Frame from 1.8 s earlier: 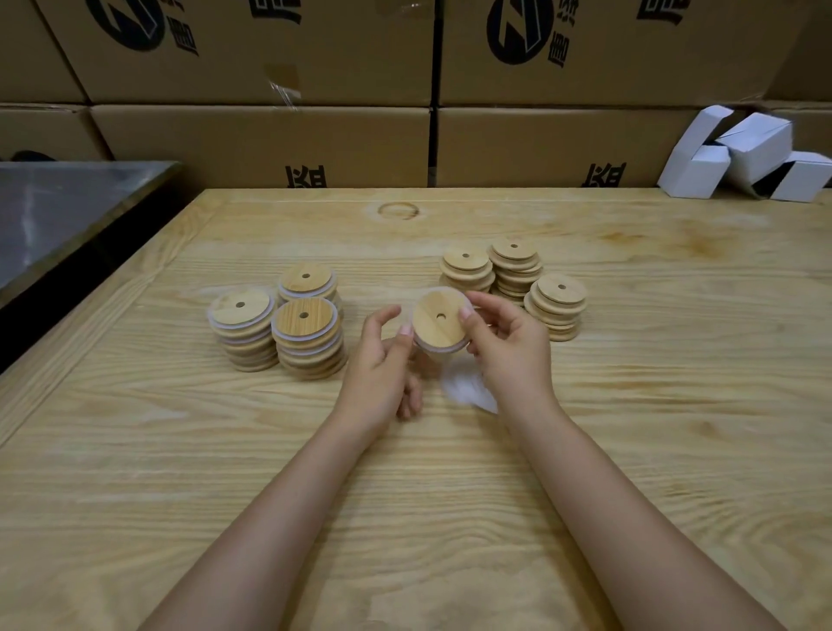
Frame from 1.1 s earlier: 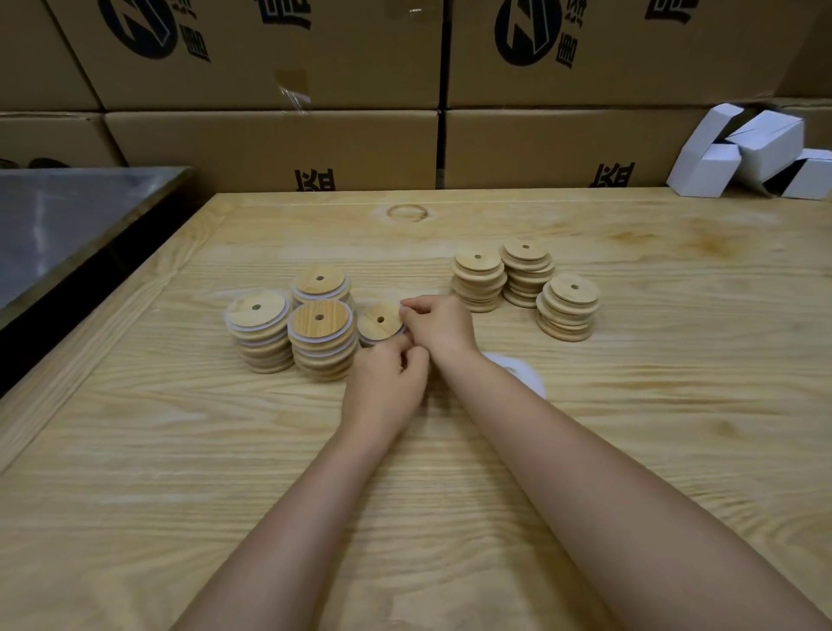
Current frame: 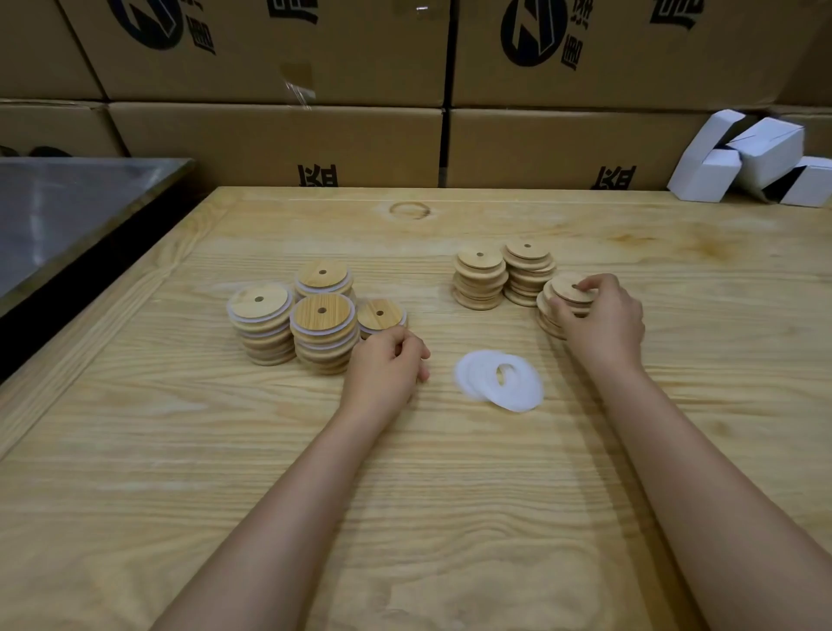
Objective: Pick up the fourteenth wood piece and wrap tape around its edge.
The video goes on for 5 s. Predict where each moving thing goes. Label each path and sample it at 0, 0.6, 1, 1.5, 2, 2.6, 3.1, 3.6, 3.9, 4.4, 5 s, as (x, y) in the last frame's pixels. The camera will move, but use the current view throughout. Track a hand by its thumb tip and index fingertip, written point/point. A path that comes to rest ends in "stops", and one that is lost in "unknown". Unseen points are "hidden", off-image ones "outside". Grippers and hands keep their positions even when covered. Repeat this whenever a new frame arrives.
round wooden lid: (571, 289) (579, 277) (462, 324) (447, 331) (447, 337) (463, 349) (463, 353) (465, 353) (466, 353) (464, 351) (457, 350)
translucent white tape ring: hidden hidden hidden hidden (503, 370) (461, 353) (463, 352) (465, 356) (467, 357) (464, 355) (458, 355)
left hand: (409, 343)/(426, 359) (409, 342)/(429, 351) (430, 320)/(445, 336) (434, 336)/(436, 327) (434, 340)/(439, 330) (445, 347)/(449, 335) (447, 339)/(445, 342) (437, 337)/(434, 343) (443, 340)/(440, 345) (438, 339)/(436, 341) (440, 344)/(446, 333)
right hand: (554, 295)/(581, 289) (567, 283)/(584, 278) (458, 356)/(470, 328) (506, 354)/(490, 334) (514, 346)/(512, 343) (479, 339)/(481, 337) (482, 338)/(483, 334) (486, 333)/(485, 335) (489, 332)/(488, 334) (488, 334)/(488, 336) (481, 336)/(483, 336)

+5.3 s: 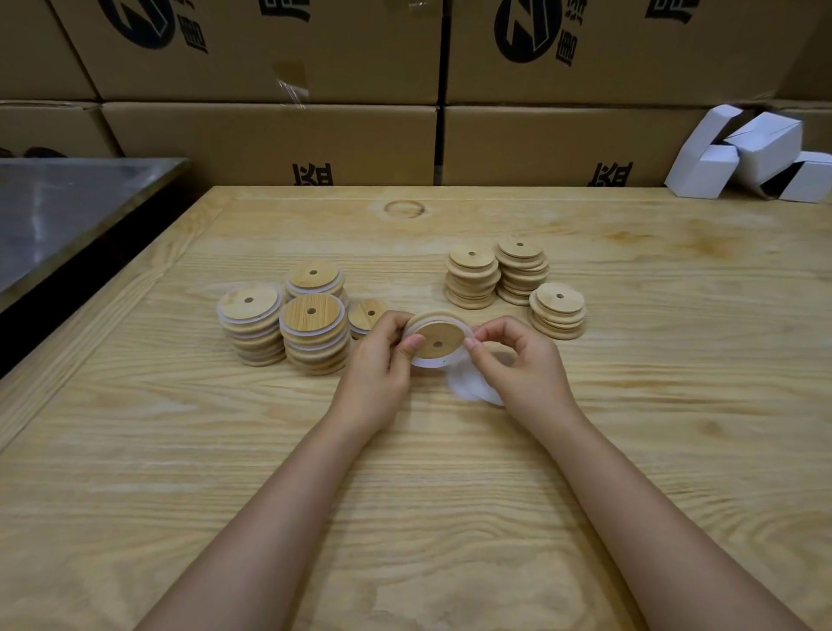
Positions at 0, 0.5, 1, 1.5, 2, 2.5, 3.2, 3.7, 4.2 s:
round wooden lid: (437, 340) (432, 333) (449, 364) (437, 348) (441, 358) (438, 352) (442, 349) (444, 351) (436, 344)
translucent white tape ring: (438, 342) (434, 335) (448, 367) (440, 352) (445, 361) (441, 355) (443, 351) (444, 351) (436, 344)
left hand: (417, 334)/(423, 329) (409, 327)/(421, 324) (448, 348)/(452, 327) (429, 339)/(437, 317) (441, 343)/(441, 325) (437, 342)/(424, 327) (436, 340)/(425, 324) (434, 345)/(431, 329) (423, 342)/(424, 322)

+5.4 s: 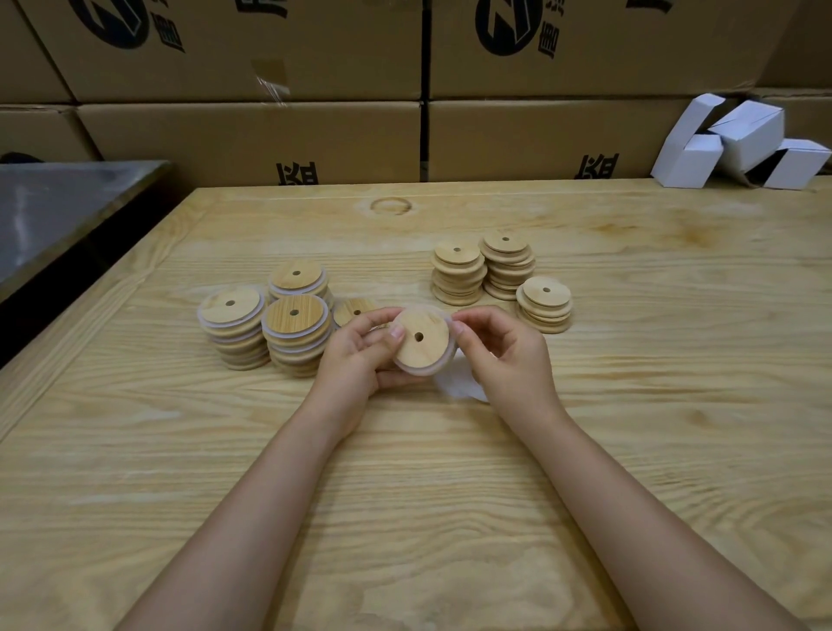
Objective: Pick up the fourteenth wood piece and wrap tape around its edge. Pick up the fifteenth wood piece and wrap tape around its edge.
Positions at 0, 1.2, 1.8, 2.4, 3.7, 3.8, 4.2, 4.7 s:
round wooden lid: (420, 340) (424, 318) (355, 304) stops
round wooden lid: (545, 291) (545, 291) (545, 291) (545, 291) (403, 326) (405, 327) (415, 332) (417, 333)
translucent white tape ring: (421, 342) (424, 321) (356, 307) stops
translucent white tape ring: hidden hidden hidden hidden hidden hidden (486, 375) (457, 354)
left hand: (405, 329)/(410, 312) (381, 307)/(392, 321) (381, 335)/(371, 368) (390, 338)/(378, 372) (395, 320)/(405, 309) (398, 325)/(406, 308) (411, 332)/(417, 313) (413, 337)/(418, 300)
right hand: (450, 324)/(447, 317) (402, 339)/(430, 293) (343, 326)/(366, 277) (534, 275)/(572, 259) (499, 333)/(482, 321) (502, 355)/(486, 341) (491, 352)/(487, 346) (480, 336)/(481, 334)

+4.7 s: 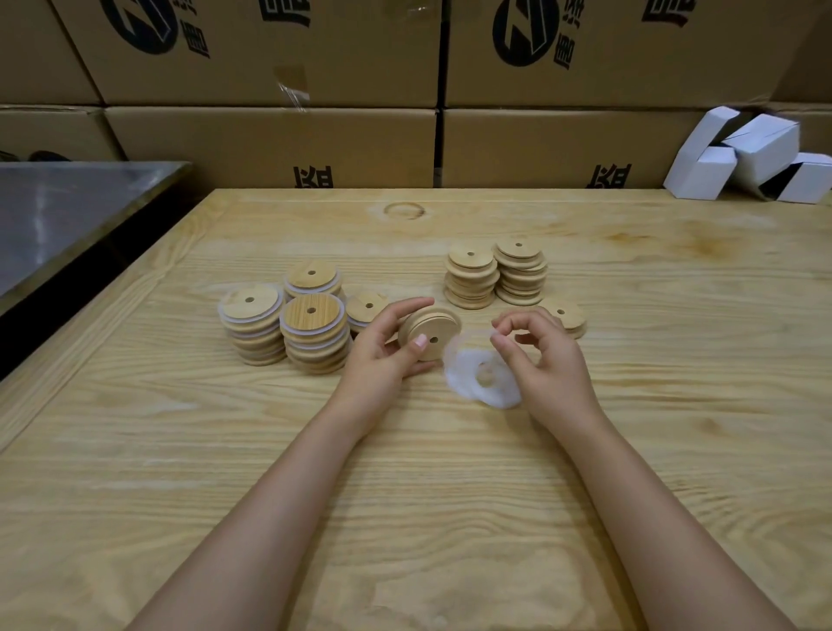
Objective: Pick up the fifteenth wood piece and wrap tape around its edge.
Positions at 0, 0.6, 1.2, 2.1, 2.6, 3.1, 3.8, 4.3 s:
round wooden lid: (430, 334) (447, 351) (446, 353) (445, 354) (447, 351) (441, 351) (433, 334) (443, 347)
translucent white tape ring: (471, 355) (449, 355) (447, 356) (447, 356) (448, 355) (442, 354) (434, 338) (443, 350)
left hand: (427, 337)/(433, 301) (424, 334)/(430, 333) (428, 336)/(426, 340) (421, 337)/(420, 341) (426, 337)/(423, 334) (420, 345)/(430, 331) (411, 331)/(419, 319) (440, 345)/(439, 329)
right hand: (493, 338)/(495, 337) (468, 340)/(472, 337) (465, 341)/(469, 337) (471, 339)/(471, 337) (475, 341)/(474, 339) (467, 342)/(469, 339) (464, 335)/(468, 336) (473, 337)/(473, 334)

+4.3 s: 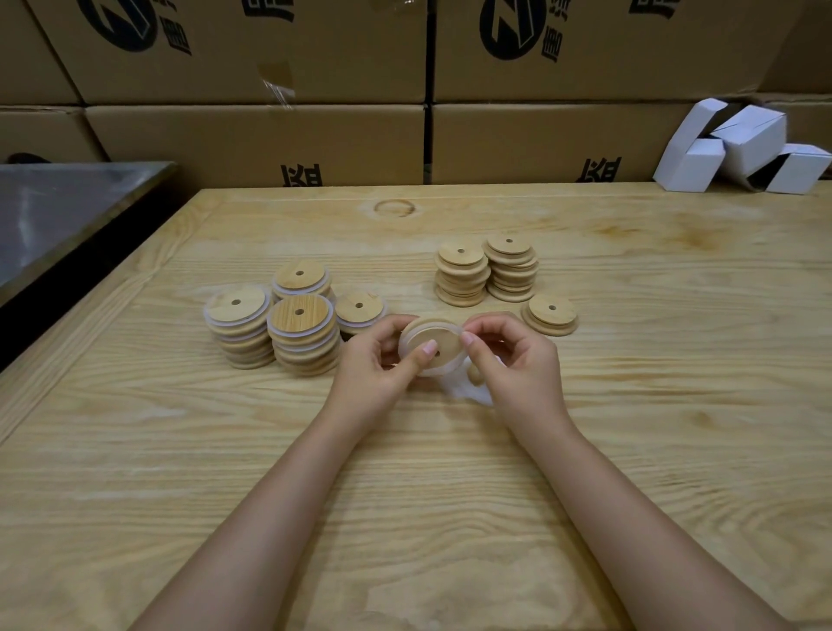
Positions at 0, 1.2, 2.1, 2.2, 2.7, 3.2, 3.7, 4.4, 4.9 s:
left hand: (431, 344)/(429, 328) (432, 353)/(431, 345) (411, 342)/(414, 321) (416, 341)/(416, 324) (428, 340)/(427, 324) (421, 344)/(421, 320) (440, 349)/(437, 334) (416, 339)/(421, 321) (413, 336)/(418, 322)
right hand: (463, 335)/(463, 332) (463, 342)/(472, 342) (452, 344)/(453, 341) (453, 344)/(454, 341) (442, 349)/(449, 340) (458, 340)/(458, 339) (457, 344)/(454, 337) (451, 344)/(453, 344) (446, 347)/(449, 348)

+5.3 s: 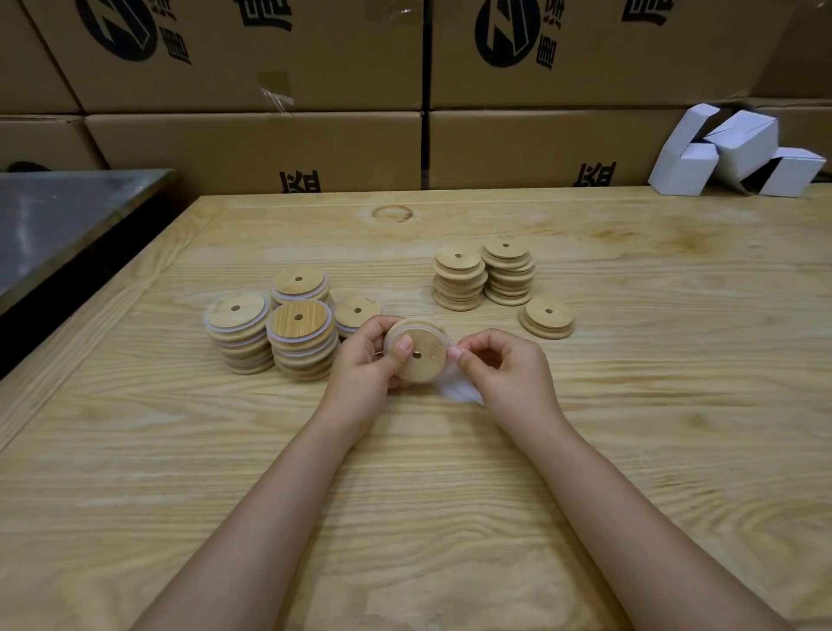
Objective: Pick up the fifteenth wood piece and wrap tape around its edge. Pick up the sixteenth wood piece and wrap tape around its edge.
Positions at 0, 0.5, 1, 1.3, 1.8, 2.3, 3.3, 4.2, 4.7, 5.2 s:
round wooden lid: (417, 351) (414, 354) (408, 364) (405, 371) (401, 363) (413, 359) (354, 304) stops
round wooden lid: (547, 316) (547, 316) (547, 316) (547, 316) (547, 316) (547, 316) (547, 316) (537, 314) (526, 312) (416, 336)
translucent white tape ring: (419, 350) (415, 357) (408, 367) (405, 372) (401, 366) (413, 361) (355, 306) stops
left hand: (410, 338)/(414, 326) (411, 334)/(418, 310) (413, 349)/(424, 324) (414, 354)/(429, 331) (410, 349)/(426, 325) (411, 339)/(416, 307) (400, 356)/(396, 364) (393, 358)/(402, 371) (389, 357)/(412, 364) (415, 336)/(423, 332)
right hand: (449, 348)/(454, 357) (449, 344)/(450, 344) (452, 356)/(440, 354) (443, 355)/(435, 361) (446, 350)/(446, 355) (435, 350)/(431, 332) (370, 290)/(375, 289) (521, 317)/(547, 306) (512, 320)/(531, 305) (416, 365)/(425, 312)

